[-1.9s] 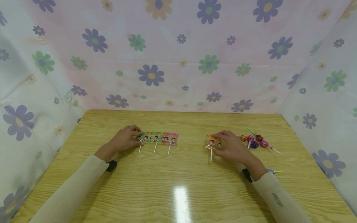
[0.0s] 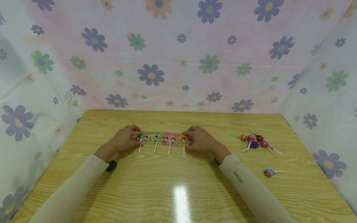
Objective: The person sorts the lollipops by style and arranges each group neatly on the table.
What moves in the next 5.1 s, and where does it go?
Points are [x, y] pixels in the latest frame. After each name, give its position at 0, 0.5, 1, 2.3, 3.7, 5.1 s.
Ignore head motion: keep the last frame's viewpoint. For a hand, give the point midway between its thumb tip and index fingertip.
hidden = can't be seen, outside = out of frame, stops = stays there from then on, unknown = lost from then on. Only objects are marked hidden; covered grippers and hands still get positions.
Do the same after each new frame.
orange round lollipop with green stick: [243, 138] [243, 138] [243, 138] [243, 138] [242, 140] [234, 151]
left hand: [146, 139] [147, 138] [147, 139] [152, 135] [247, 141] [239, 151]
right hand: [187, 141] [187, 140] [205, 141] [271, 163] [269, 168] [269, 169]

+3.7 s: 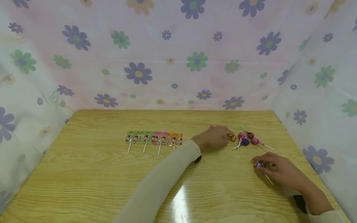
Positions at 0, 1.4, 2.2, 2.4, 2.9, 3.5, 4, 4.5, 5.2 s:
orange round lollipop with green stick: [232, 138] [223, 149] [196, 151] [187, 149] [160, 151] [130, 152] [123, 157] stops
blue round lollipop with yellow stick: [259, 165] [256, 166] [250, 164] [247, 163] [243, 162] [241, 162] [241, 161] [240, 162] [230, 159]
left hand: [237, 139] [228, 149] [201, 151] [191, 150] [164, 150] [134, 152] [126, 156] stops
right hand: [258, 166] [258, 166] [251, 164] [249, 163] [245, 162] [243, 161] [244, 161] [244, 162] [232, 160]

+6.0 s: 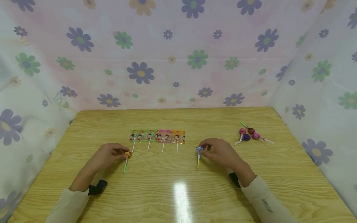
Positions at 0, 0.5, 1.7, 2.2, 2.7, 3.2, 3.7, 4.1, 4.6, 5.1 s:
blue round lollipop with yellow stick: [199, 151] [183, 150] [141, 154] [137, 155] stops
right hand: [203, 151] [185, 150] [144, 155] [139, 156] [140, 155] [149, 152] [182, 144] [211, 139] [240, 137] [249, 138]

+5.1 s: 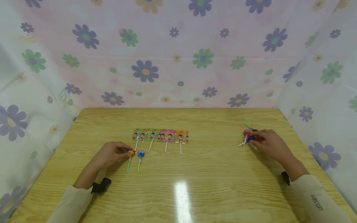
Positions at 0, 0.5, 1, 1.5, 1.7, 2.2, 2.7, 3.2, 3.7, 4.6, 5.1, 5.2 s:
purple round lollipop with white stick: [251, 139] [251, 141] [251, 141] [251, 142] [251, 142] [251, 142] [252, 142] [252, 141] [251, 141] [244, 141] [232, 140] [230, 140]
right hand: [254, 139] [255, 141] [255, 141] [255, 141] [254, 141] [254, 141] [256, 141] [256, 141] [255, 141] [248, 140] [236, 140] [233, 139]

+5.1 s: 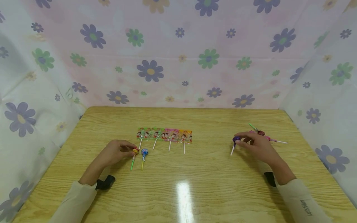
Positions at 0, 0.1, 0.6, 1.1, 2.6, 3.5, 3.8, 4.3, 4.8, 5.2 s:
purple round lollipop with white stick: [236, 140] [234, 140] [222, 140] [210, 141] [177, 146] [160, 150] [155, 150] stops
right hand: [240, 140] [238, 140] [225, 140] [212, 141] [178, 146] [160, 151] [156, 152] stops

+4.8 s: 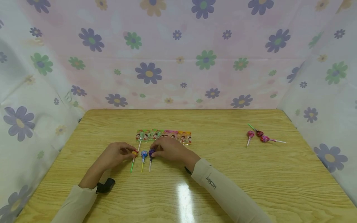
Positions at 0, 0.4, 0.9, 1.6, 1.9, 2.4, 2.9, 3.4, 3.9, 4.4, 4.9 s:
right hand: [153, 154] [154, 153] [156, 153] [200, 142] [227, 137] [261, 136] [267, 140] [268, 141] [268, 140] [268, 139] [263, 139]

